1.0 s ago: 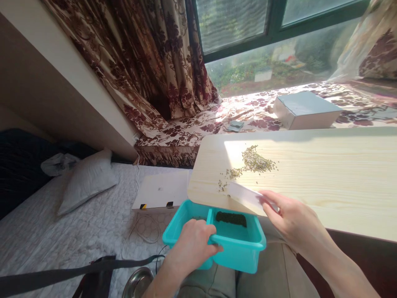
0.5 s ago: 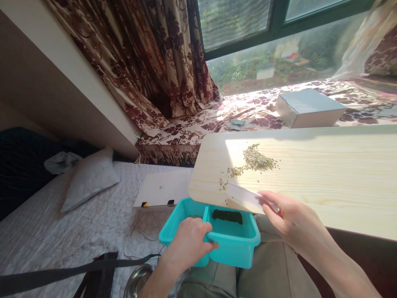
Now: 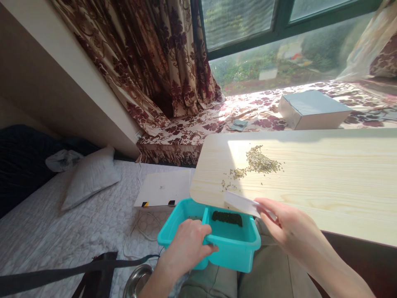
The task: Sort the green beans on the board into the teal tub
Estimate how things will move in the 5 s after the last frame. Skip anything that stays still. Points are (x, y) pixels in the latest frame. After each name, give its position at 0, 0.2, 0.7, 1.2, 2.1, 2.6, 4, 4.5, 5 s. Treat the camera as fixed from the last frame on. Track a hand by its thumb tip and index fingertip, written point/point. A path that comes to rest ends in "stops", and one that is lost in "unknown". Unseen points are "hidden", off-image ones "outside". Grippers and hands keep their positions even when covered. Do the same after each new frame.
teal two-compartment tub: (210, 235) (210, 234) (223, 239) (247, 250) (250, 251) (238, 244) (222, 235) (218, 235) (216, 234)
flat white plastic scraper: (244, 204) (245, 193) (254, 188) (249, 198) (245, 200) (229, 210) (239, 187) (239, 192) (238, 193)
left hand: (215, 249)/(206, 244) (215, 249)/(205, 245) (226, 260)/(217, 252) (251, 270)/(240, 258) (255, 271)/(243, 256) (245, 265)/(233, 252) (228, 257)/(216, 247) (225, 253)/(213, 245) (222, 251)/(211, 243)
right hand: (260, 209)/(252, 211) (262, 202)/(255, 204) (271, 196)/(264, 193) (269, 204)/(258, 199) (265, 207)/(255, 208) (250, 213)/(239, 213) (257, 189)/(248, 187) (258, 194)/(248, 192) (255, 196)/(245, 193)

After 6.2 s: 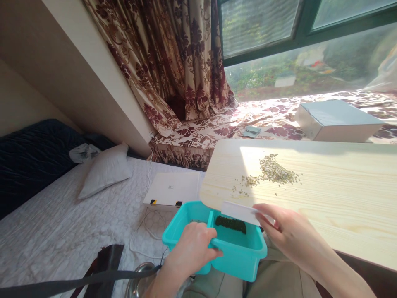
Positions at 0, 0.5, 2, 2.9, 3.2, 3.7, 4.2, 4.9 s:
teal two-compartment tub: (215, 238) (201, 236) (240, 255) (240, 255) (239, 254) (238, 252) (234, 250) (230, 247)
flat white plastic scraper: (240, 212) (226, 191) (257, 202) (271, 202) (266, 204) (264, 197) (256, 198) (254, 201)
left hand: (221, 253)/(210, 248) (207, 249)/(198, 245) (245, 280)/(232, 266) (243, 279)/(230, 265) (242, 279)/(230, 265) (241, 277)/(227, 264) (237, 272)/(225, 260) (234, 270)/(223, 259)
right hand: (258, 210)/(250, 210) (241, 193)/(234, 195) (280, 205)/(268, 203) (295, 210)/(280, 205) (287, 210)/(274, 206) (285, 205)/(273, 201) (277, 204)/(267, 201) (275, 205)/(265, 201)

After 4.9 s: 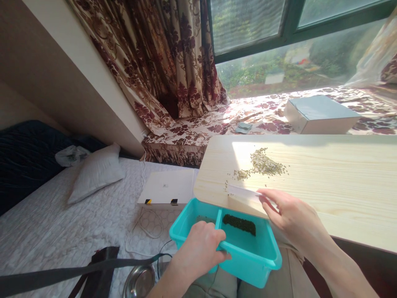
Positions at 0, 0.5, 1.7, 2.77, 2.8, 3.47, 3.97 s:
teal two-compartment tub: (224, 238) (224, 239) (225, 238) (217, 236) (217, 236) (216, 235) (213, 235)
flat white plastic scraper: (245, 193) (249, 193) (250, 202) (243, 191) (243, 191) (240, 192) (249, 204)
left hand: (228, 259)/(217, 250) (229, 259)/(217, 250) (230, 258)/(217, 250) (222, 253)/(209, 246) (222, 252)/(209, 246) (220, 252)/(208, 246) (216, 257)/(205, 249)
right hand: (264, 195)/(255, 192) (268, 199)/(259, 196) (271, 207)/(263, 209) (260, 198)/(252, 196) (260, 197)/(252, 195) (255, 196)/(250, 197) (269, 208)/(261, 204)

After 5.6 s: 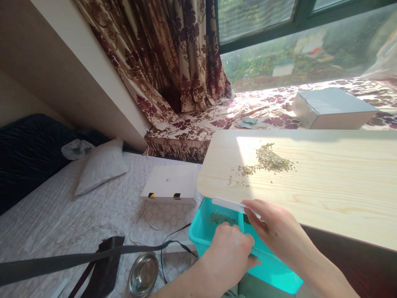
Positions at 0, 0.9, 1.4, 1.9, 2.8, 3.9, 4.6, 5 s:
teal two-compartment tub: (246, 243) (234, 241) (252, 251) (242, 246) (233, 238) (226, 227) (233, 234) (229, 231)
flat white plastic scraper: (230, 205) (266, 186) (267, 186) (266, 184) (264, 187) (243, 211) (253, 184) (251, 189)
left hand: (259, 264)/(244, 251) (238, 271)/(227, 259) (256, 276)/(241, 258) (249, 268)/(234, 254) (239, 259)/(227, 249) (226, 250)/(221, 242) (235, 255)/(228, 245) (232, 253)/(224, 244)
right hand: (253, 206)/(243, 206) (285, 195)/(276, 191) (288, 194)/(278, 187) (286, 189)/(276, 186) (284, 191)/(275, 189) (264, 215)/(257, 219) (272, 187)/(264, 185) (269, 192)/(261, 190)

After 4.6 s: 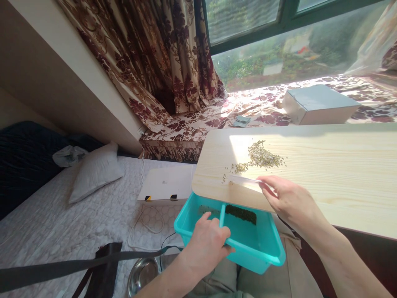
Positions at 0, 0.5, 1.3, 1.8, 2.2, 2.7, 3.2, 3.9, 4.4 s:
teal two-compartment tub: (228, 230) (225, 228) (219, 227) (217, 225) (217, 225) (217, 225) (216, 225) stops
flat white plastic scraper: (246, 180) (244, 186) (236, 171) (233, 175) (232, 177) (235, 180) (234, 183) (232, 183) (236, 188)
left hand: (231, 251)/(224, 241) (228, 249)/(220, 241) (223, 248)/(214, 239) (222, 245)/(212, 237) (220, 245)/(212, 237) (221, 245)/(212, 237) (220, 245)/(212, 237) (219, 243)/(211, 237) (217, 240)/(210, 236)
right hand: (263, 182)/(256, 181) (260, 187)/(253, 186) (250, 172)/(244, 172) (247, 175)/(243, 174) (246, 177)/(242, 178) (250, 181)/(244, 181) (250, 183)/(245, 185) (247, 183)/(242, 185) (253, 189)/(245, 191)

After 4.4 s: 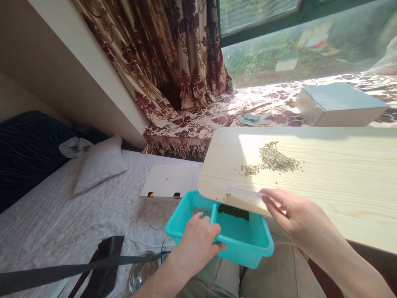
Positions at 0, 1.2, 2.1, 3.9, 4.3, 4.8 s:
teal two-compartment tub: (219, 227) (216, 225) (253, 244) (252, 243) (247, 246) (229, 239)
flat white plastic scraper: (246, 193) (238, 196) (258, 181) (282, 170) (266, 167) (250, 165)
left hand: (222, 246)/(215, 242) (219, 245)/(212, 238) (257, 265)/(246, 251) (244, 253)/(241, 253) (254, 273)/(243, 256) (234, 263)/(226, 251)
right hand: (266, 196)/(257, 197) (258, 200)/(250, 201) (275, 188)/(265, 183) (306, 181)/(291, 177) (290, 176)/(279, 172) (264, 169)/(258, 170)

